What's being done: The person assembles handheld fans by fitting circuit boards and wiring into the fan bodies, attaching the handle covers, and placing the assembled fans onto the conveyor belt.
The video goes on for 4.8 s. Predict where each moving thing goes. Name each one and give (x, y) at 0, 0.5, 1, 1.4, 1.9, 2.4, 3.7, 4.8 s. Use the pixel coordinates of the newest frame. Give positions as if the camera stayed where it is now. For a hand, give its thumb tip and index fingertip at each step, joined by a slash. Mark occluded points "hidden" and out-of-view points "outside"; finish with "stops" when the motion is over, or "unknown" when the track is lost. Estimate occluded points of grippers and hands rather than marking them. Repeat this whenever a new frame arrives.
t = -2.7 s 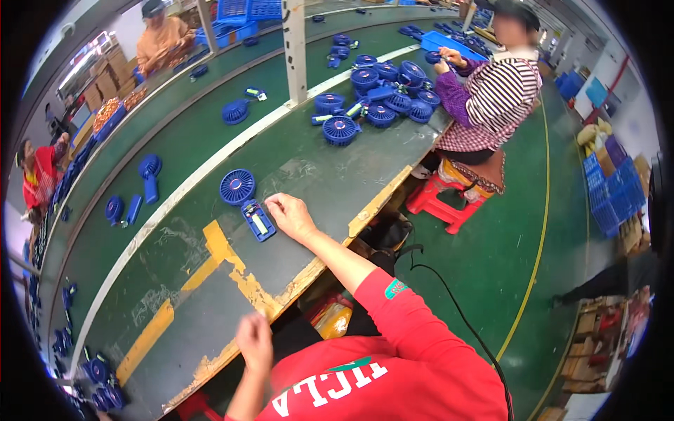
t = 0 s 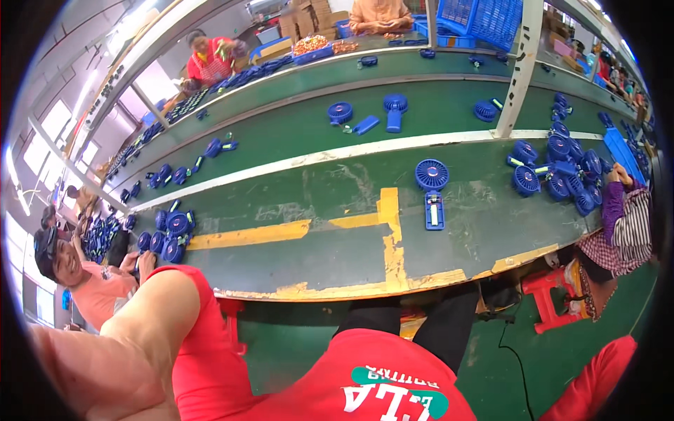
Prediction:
small white button piece: hidden hidden hidden (379, 268) (399, 262) (424, 267) hidden hidden

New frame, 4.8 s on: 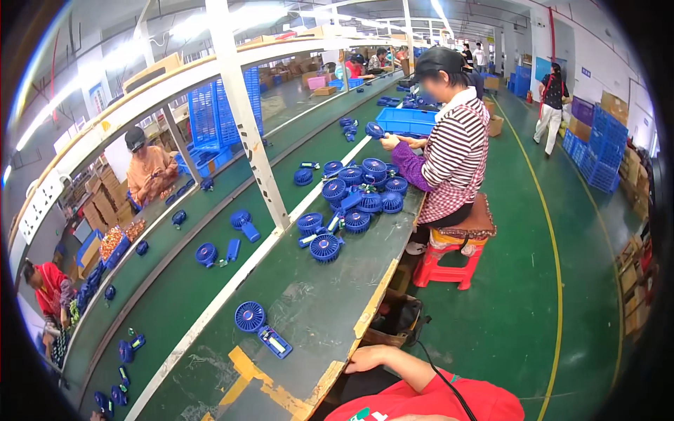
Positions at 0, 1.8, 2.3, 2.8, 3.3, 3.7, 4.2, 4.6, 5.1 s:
small white button piece: hidden (289, 399) (267, 399) (258, 402) (262, 397) (267, 395) (294, 394) (290, 395) (282, 395)
open cardboard box: (395, 319) (395, 319) (398, 316) (402, 321) (407, 330) stops
black pouch with strap: (404, 317) (404, 317) (404, 317) (407, 323) (414, 337) (420, 348) stops
left hand: (346, 394)/(347, 381) (291, 407)/(290, 401) (269, 403)/(268, 400) (260, 406)/(259, 404) (263, 401)/(261, 398) (268, 400)/(267, 397) (294, 400)/(294, 395) (291, 401)/(291, 395) (283, 401)/(282, 395)
right hand: (344, 371)/(339, 365) (433, 346)/(437, 345) (408, 331)/(413, 336) (417, 339)/(417, 341) (423, 354)/(424, 356) (425, 365)/(427, 369) (434, 396)/(440, 397) (435, 357)/(439, 356) (431, 359)/(433, 358)

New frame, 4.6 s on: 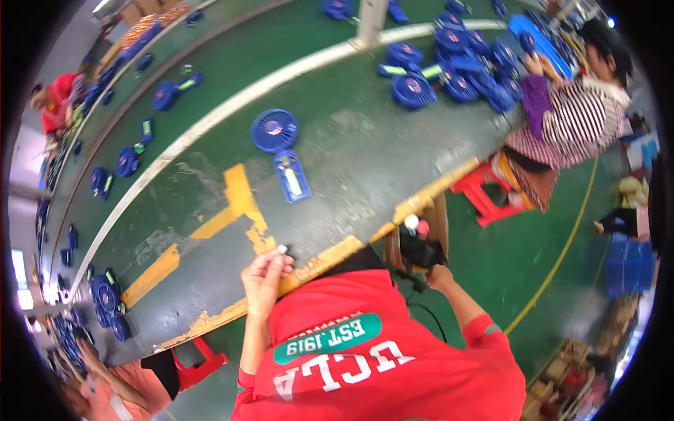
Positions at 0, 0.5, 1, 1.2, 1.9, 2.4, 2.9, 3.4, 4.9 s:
small white button piece: (282, 248) (272, 245) (263, 237) stops
left hand: (279, 258)/(283, 249) (270, 254)/(272, 245) (262, 245)/(262, 237) stops
right hand: (429, 276)/(432, 278) (422, 273)/(424, 273) (426, 267)/(436, 256) (427, 266)/(433, 254) (431, 268)/(430, 262) (435, 264)/(442, 253) (442, 258)/(448, 243) (432, 259)/(440, 255) (417, 271)/(423, 268)

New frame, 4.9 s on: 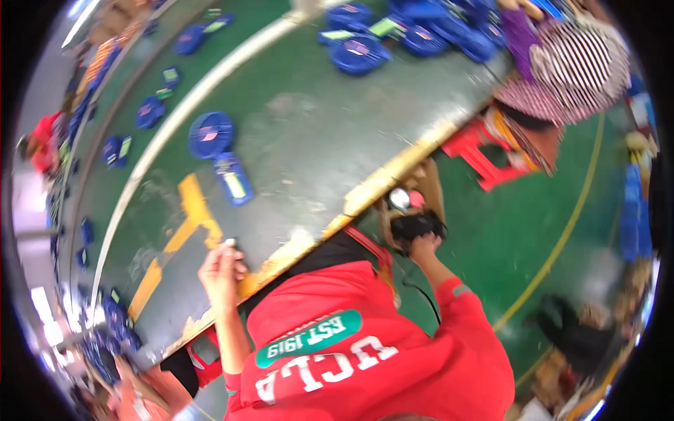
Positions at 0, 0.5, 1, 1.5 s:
blue handheld fan body with open handle: (220, 155) (220, 155) (238, 149) (222, 183)
small white button piece: (231, 242) (243, 234) hidden hidden
black pouch with strap: (415, 228) (375, 266) hidden hidden
left hand: (229, 251)/(232, 243) (242, 245)/(246, 236) (244, 170)/(246, 173) (231, 209)/(231, 198)
right hand: (412, 248)/(419, 244) (330, 240)/(325, 235) (247, 139)/(259, 145) (229, 183)/(230, 186)

